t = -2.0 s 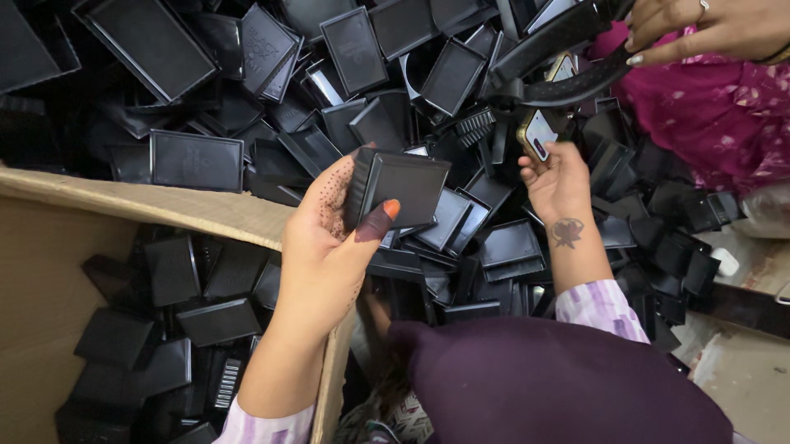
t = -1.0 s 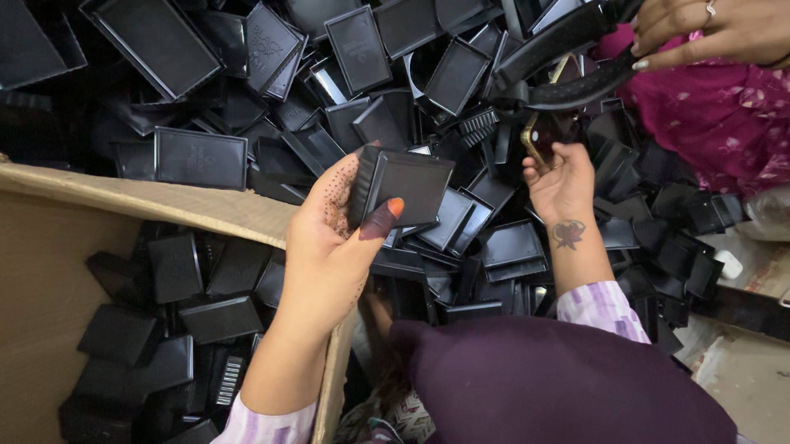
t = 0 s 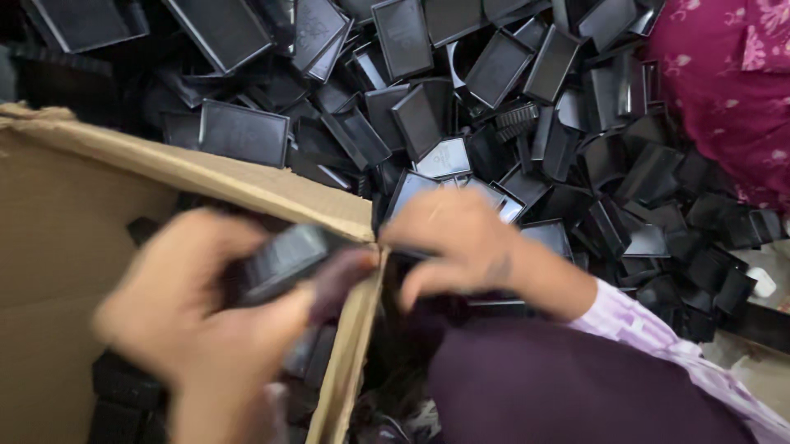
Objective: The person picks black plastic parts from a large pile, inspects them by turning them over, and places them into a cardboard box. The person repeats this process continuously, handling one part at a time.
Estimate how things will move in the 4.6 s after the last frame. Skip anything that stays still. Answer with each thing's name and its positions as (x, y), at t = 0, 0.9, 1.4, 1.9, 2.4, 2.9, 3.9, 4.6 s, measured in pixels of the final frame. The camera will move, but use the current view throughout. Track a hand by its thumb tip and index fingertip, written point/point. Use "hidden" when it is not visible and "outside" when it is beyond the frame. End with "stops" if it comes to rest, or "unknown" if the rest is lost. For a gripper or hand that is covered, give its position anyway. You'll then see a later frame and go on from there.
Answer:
black plastic case: (281, 263) (208, 340) stops
black plastic sleeve with curved notch: hidden (364, 222) (432, 184) (447, 175) (432, 183) (439, 205) (444, 218) (423, 195)
black ribbed plastic tray: hidden hidden hidden (518, 106) (480, 165) (470, 182) (481, 159) (438, 170)
left hand: (346, 252)/(266, 255) (416, 259)/(330, 173) (487, 215)/(393, 141) (457, 187)/(424, 131) (449, 211)/(421, 142) (457, 262)/(439, 153) (444, 261)/(419, 160) (436, 235)/(407, 142)
right hand: (412, 299)/(399, 240) (476, 113)/(478, 80) (486, 130)/(518, 106) (555, 119)/(553, 88) (522, 188)/(495, 134) (503, 247)/(503, 154) (544, 195)/(500, 132) (485, 234)/(473, 163)

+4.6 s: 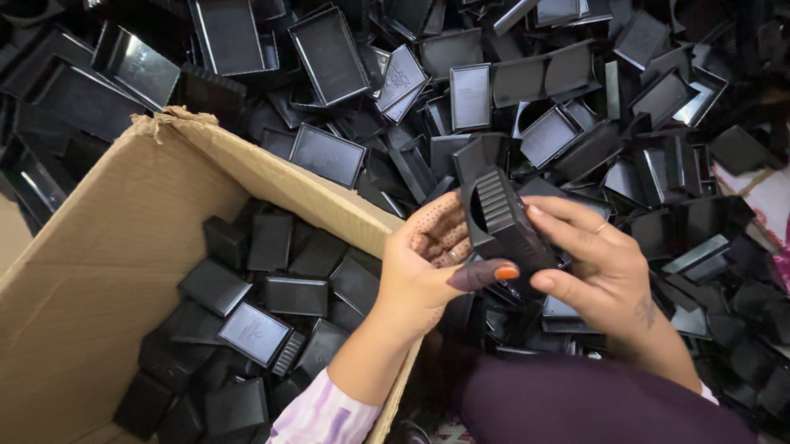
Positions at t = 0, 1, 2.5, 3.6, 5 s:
black plastic sleeve with curved notch: (491, 234) (492, 236) (237, 284) stops
black ribbed plastic tray: (509, 216) (507, 232) (237, 284) stops
black ribbed plastic tray: hidden hidden (417, 262) (423, 256) (269, 302)
black plastic sleeve with curved notch: hidden hidden hidden (475, 254) (267, 303)
left hand: (498, 270)/(477, 189) (479, 249)/(465, 187) (443, 293)/(387, 214) (457, 305)/(428, 222) (298, 293)/(256, 264)
right hand: (536, 280)/(533, 216) (528, 303)/(524, 217) (482, 261)/(465, 224) (490, 290)/(494, 198) (497, 210)/(526, 182)

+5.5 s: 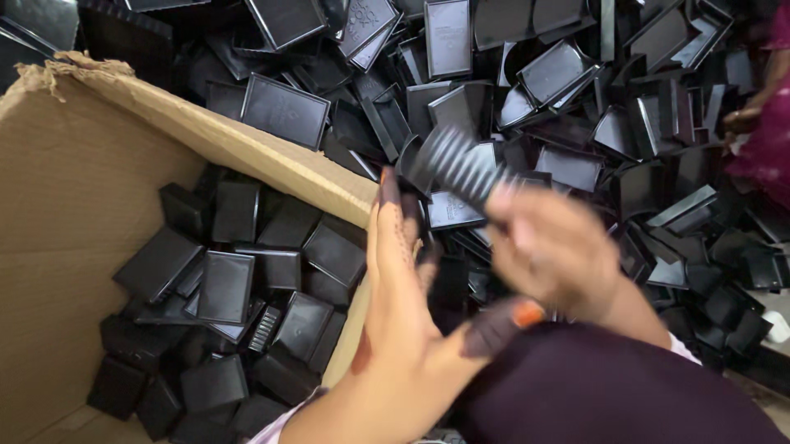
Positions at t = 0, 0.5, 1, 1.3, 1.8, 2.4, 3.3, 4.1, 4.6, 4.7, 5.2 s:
black ribbed plastic tray: (467, 170) (411, 225) (456, 239) (455, 245) (463, 204) (299, 273) (217, 208) stops
black plastic sleeve with curved notch: hidden hidden (526, 215) (487, 242) (463, 210) (299, 273) (217, 208) stops
black plastic sleeve with curved notch: hidden hidden hidden hidden hidden hidden (404, 238) (479, 268) (468, 266) (458, 264) (384, 240)
black ribbed plastic tray: hidden hidden hidden hidden hidden hidden hidden (474, 258) (495, 233) (488, 226) (505, 224)
left hand: (508, 317)/(392, 186) (442, 271)/(353, 170) (488, 279)/(442, 184) (478, 284)/(441, 194) (465, 239)/(434, 164) (274, 242)/(243, 228) (443, 279)/(354, 189) (502, 323)/(447, 220) (495, 320)/(445, 220) (497, 304)/(440, 222) (422, 251)/(366, 211)
right hand: (495, 236)/(520, 229) (469, 212)/(457, 154) (522, 261)/(521, 166) (488, 278)/(467, 186) (501, 265)/(484, 192) (493, 241)/(492, 195) (493, 247)/(455, 179) (509, 314)/(484, 200) (516, 246)/(512, 167) (507, 238)/(513, 163) (526, 236)/(537, 195)

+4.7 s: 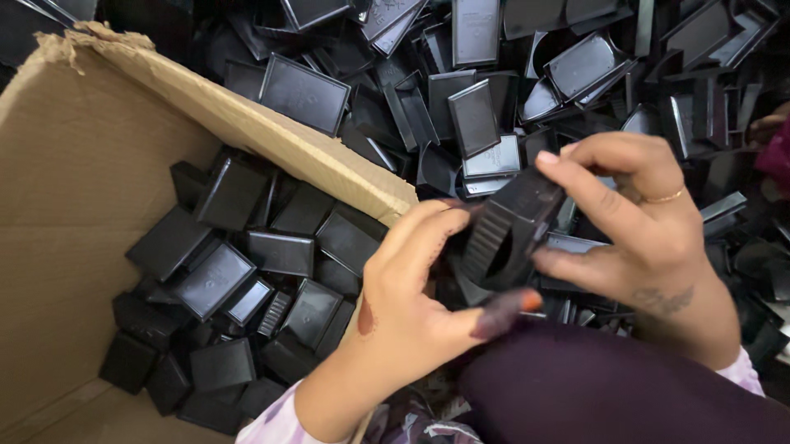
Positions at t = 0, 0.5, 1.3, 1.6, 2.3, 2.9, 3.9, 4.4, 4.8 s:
black plastic sleeve with curved notch: (481, 265) (407, 236) (385, 287) (399, 309) (381, 244) (415, 266) (429, 230) (414, 237) hidden
black ribbed plastic tray: (512, 226) (529, 224) hidden hidden hidden hidden hidden hidden hidden
black ribbed plastic tray: hidden hidden hidden hidden (506, 135) (462, 224) (472, 218) (458, 222) hidden
left hand: (521, 308)/(465, 220) (446, 250)/(390, 205) (306, 234)/(386, 219) (384, 298)/(390, 226) (401, 299)/(342, 190) (467, 327)/(395, 203) (466, 266)/(407, 173) (456, 279)/(386, 189) unknown
right hand: (530, 239)/(544, 162) (551, 238)/(564, 195) (466, 72)/(479, 36) (395, 51)/outside (503, 207)/(514, 96) (497, 334)/(462, 188) (464, 308)/(485, 175) (479, 283)/(475, 189) (480, 234)/(494, 125)

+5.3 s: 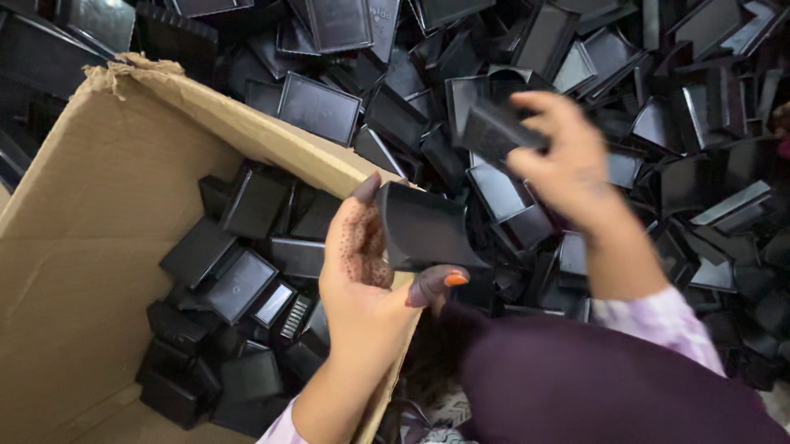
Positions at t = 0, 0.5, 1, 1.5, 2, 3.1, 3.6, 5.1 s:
black plastic sleeve with curved notch: (430, 229) (415, 226) (436, 240) (432, 256) (403, 315) hidden hidden hidden
black ribbed plastic tray: (500, 136) (461, 212) (447, 228) (438, 253) (403, 319) hidden hidden hidden
left hand: (450, 277)/(367, 187) (453, 273)/(380, 177) (464, 274)/(386, 180) (430, 283)/(386, 206) (285, 331)/(363, 283) (419, 310)/(411, 245) (438, 260)/(441, 238) (440, 268)/(449, 230)
right hand: (521, 161)/(530, 107) (492, 273)/(461, 182) (469, 288)/(444, 201) (450, 282)/(457, 218) (430, 307)/(431, 272) (569, 130)/(605, 106) (555, 123)/(596, 90) (559, 125)/(602, 90)

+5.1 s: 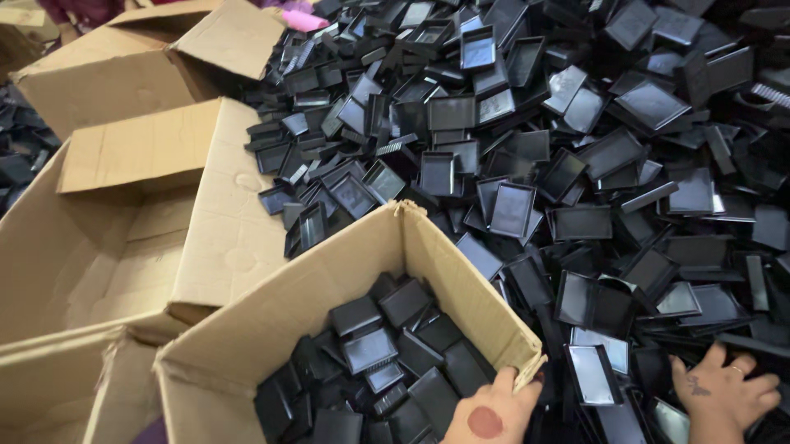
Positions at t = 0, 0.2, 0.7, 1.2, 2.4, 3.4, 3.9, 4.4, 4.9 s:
black plastic sleeve with curved notch: hidden hidden hidden hidden (599, 290) (611, 302) (589, 281) (587, 286) (626, 350)
black plastic tray: hidden hidden hidden hidden hidden (689, 296) (646, 261) (642, 273) (655, 391)
left hand: (522, 416)/(538, 386) (535, 409)/(549, 384) (550, 414)/(553, 393) (575, 378)/(562, 345) (577, 253)/(605, 260) (608, 280)/(617, 281) (613, 275)/(586, 252) (617, 283)/(590, 234) (617, 393)/(644, 309)
right hand: (673, 359)/(724, 342) (674, 364)/(723, 351) (688, 379)/(722, 364) (658, 296)/(668, 287) (604, 262)/(631, 236) (732, 302)/(748, 289) (645, 299)/(637, 314) (679, 305)/(674, 338) (620, 377)/(607, 361)

